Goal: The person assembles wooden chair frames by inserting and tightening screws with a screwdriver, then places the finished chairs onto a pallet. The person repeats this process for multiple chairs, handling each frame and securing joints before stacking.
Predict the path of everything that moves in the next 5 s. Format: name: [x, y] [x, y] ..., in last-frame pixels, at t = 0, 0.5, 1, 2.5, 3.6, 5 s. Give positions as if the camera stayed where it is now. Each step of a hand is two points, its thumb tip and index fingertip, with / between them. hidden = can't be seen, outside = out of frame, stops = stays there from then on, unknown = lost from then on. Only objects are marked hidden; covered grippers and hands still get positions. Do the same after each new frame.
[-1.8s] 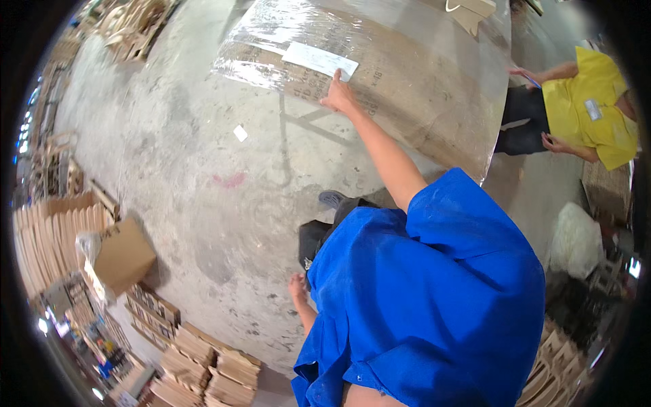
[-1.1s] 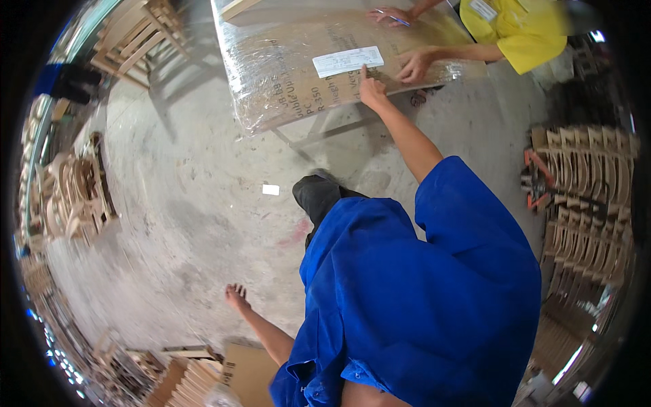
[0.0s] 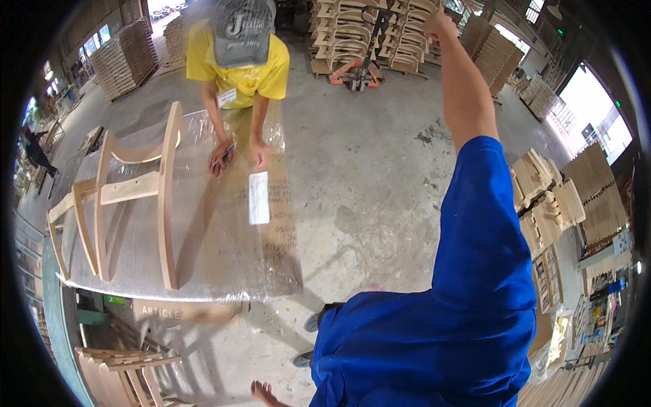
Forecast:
wooden chair front-leg frame with handwritten rail: [73, 203] [73, 203] [73, 203] [72, 185] [105, 140] [104, 121]
metal hex-key screwdriver with dark tip: hidden hidden hidden [91, 214] [91, 214] [171, 156]
left hand: [250, 376]/[246, 374] outside outside [49, 198]/[52, 190] [76, 141]/[83, 130] [87, 215]/[89, 215]
right hand: [430, 19]/[441, 4] [382, 38]/[398, 35] [311, 310]/[318, 312] [80, 237]/[86, 233] [155, 139]/[158, 132] [129, 151]/[134, 141]

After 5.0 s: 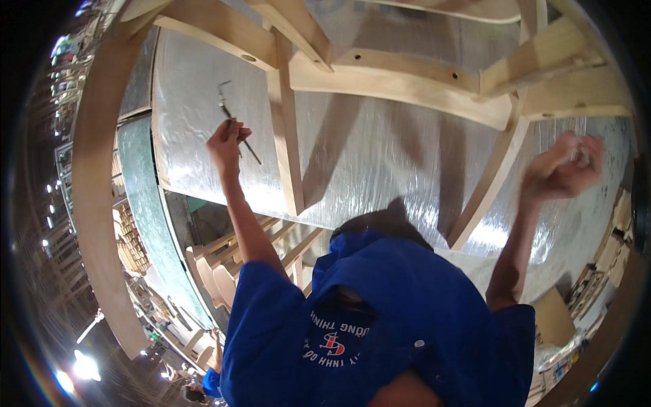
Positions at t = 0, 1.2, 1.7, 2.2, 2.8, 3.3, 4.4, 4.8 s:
long metal hex-key screwdriver: [234, 124] [462, 53] [481, 61] [483, 56] [478, 57] [479, 61] [491, 71] [499, 55]
metal hex-key screwdriver with dark tip: [580, 155] [550, 125] [540, 124] [542, 123] [537, 112] [548, 122] [577, 150] [570, 130]
left hand: [236, 123]/[238, 119] [461, 68]/[460, 59] [477, 65]/[471, 57] [480, 57]/[476, 46] [475, 56]/[472, 44] [473, 53]/[473, 48] [510, 85]/[494, 64] [502, 78]/[496, 66]
right hand: [568, 132]/[592, 134] [568, 138]/[576, 135] [562, 136]/[570, 131] [559, 136]/[569, 137] [556, 131]/[562, 129] [559, 119]/[567, 125] [578, 152]/[588, 141] [580, 139]/[579, 132]

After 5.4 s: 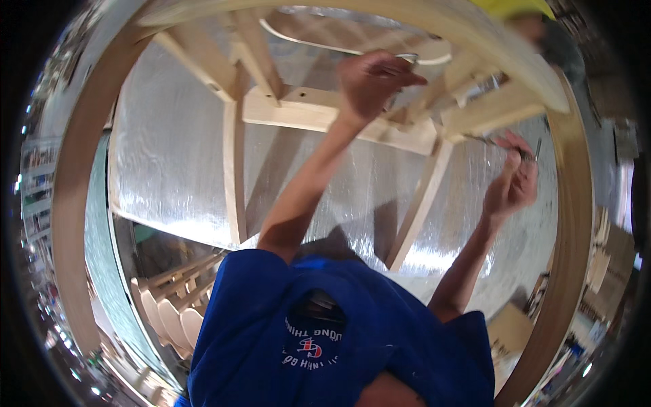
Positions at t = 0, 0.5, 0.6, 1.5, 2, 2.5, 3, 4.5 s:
long metal hex-key screwdriver: [397, 73] [319, 132] [313, 129] [308, 72] [305, 75] [300, 69] [304, 75] [298, 68]
metal hex-key screwdriver with dark tip: [506, 147] [324, 136] [293, 155] [200, 86] stops
left hand: [412, 76]/[409, 70] [316, 149]/[319, 138] [291, 133]/[292, 126] [213, 76]/[204, 75] [192, 83]/[184, 82] [201, 78]/[192, 72] [198, 79]/[186, 77] [198, 85]/[196, 80]
right hand: [516, 151]/[509, 139] [323, 143]/[320, 124] [318, 114]/[312, 109] [296, 68]/[309, 64] [292, 74]/[307, 74] [294, 74]/[298, 73] [297, 72]/[300, 73] [294, 73]/[305, 77]

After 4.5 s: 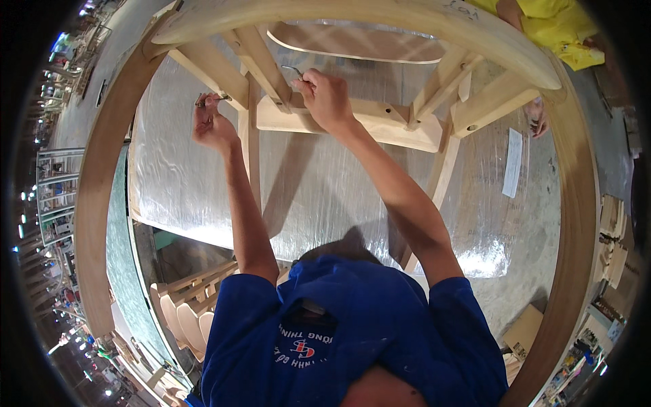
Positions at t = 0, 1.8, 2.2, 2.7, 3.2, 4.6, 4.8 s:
long metal hex-key screwdriver: [300, 77] [289, 67] [285, 81] [317, 81] [274, 70] [309, 73] [297, 87]
right hand: [296, 82]/[307, 85] [280, 79]/[291, 73] [291, 67]/[299, 50] [286, 74]/[298, 63] [285, 67]/[293, 64] [299, 44]/[303, 46] [285, 68]/[287, 67]

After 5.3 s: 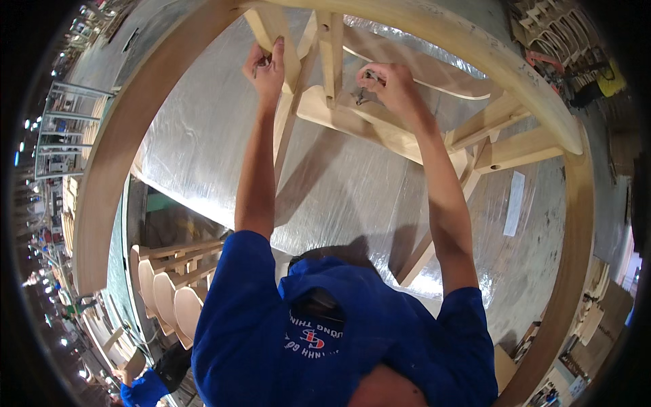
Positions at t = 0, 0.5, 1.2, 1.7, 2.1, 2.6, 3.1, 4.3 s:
wooden chair front-leg frame with handwritten rail: [437, 31] [437, 31] [475, 59] [477, 54] [470, 48] [464, 43] [457, 40] [411, 24]
long metal hex-key screwdriver: [363, 86] [365, 82] [367, 91] [368, 90] [369, 95] [376, 90] [372, 101] [323, 183]
left hand: [287, 39]/[282, 35] [335, 55]/[297, 38] [351, 22]/[358, 26] [349, 24]/[355, 26] [350, 23]/[355, 25] [351, 23]/[356, 24] [351, 27]/[356, 29] [358, 35]/[337, 20]
right hand: [366, 79]/[367, 75] [365, 86]/[367, 85] [361, 84]/[371, 78] [353, 91]/[370, 95] [362, 90]/[366, 84] [364, 83]/[370, 72] [361, 86]/[375, 83] [373, 121]/[399, 98]

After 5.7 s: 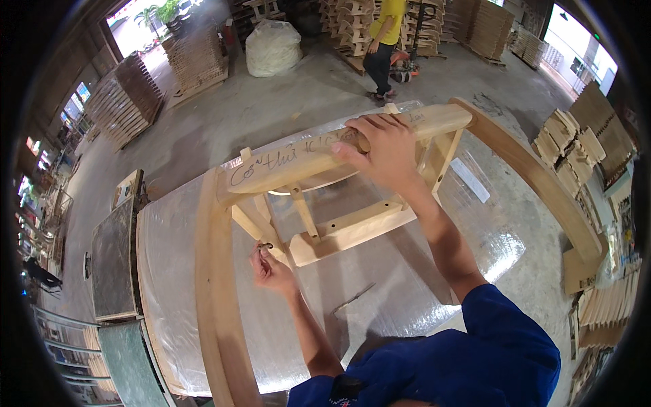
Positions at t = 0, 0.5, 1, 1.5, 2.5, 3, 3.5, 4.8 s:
wooden chair front-leg frame with handwritten rail: [341, 151] [336, 151] [341, 147] [334, 150] [341, 152] [340, 146] [367, 158] [179, 296]
left hand: [261, 249]/[258, 244] [262, 247]/[254, 244] [265, 251]/[257, 248] [268, 250]/[257, 246] [271, 247]/[266, 245] [270, 242]/[259, 245] [240, 257]/[231, 257] [121, 323]/[128, 323]
right hand: [337, 149]/[353, 126] [337, 147]/[355, 126] [338, 147]/[354, 126] [335, 147]/[354, 125] [342, 148]/[359, 127] [348, 161]/[354, 119] [554, 226]/[554, 213] [237, 300]/[239, 289]

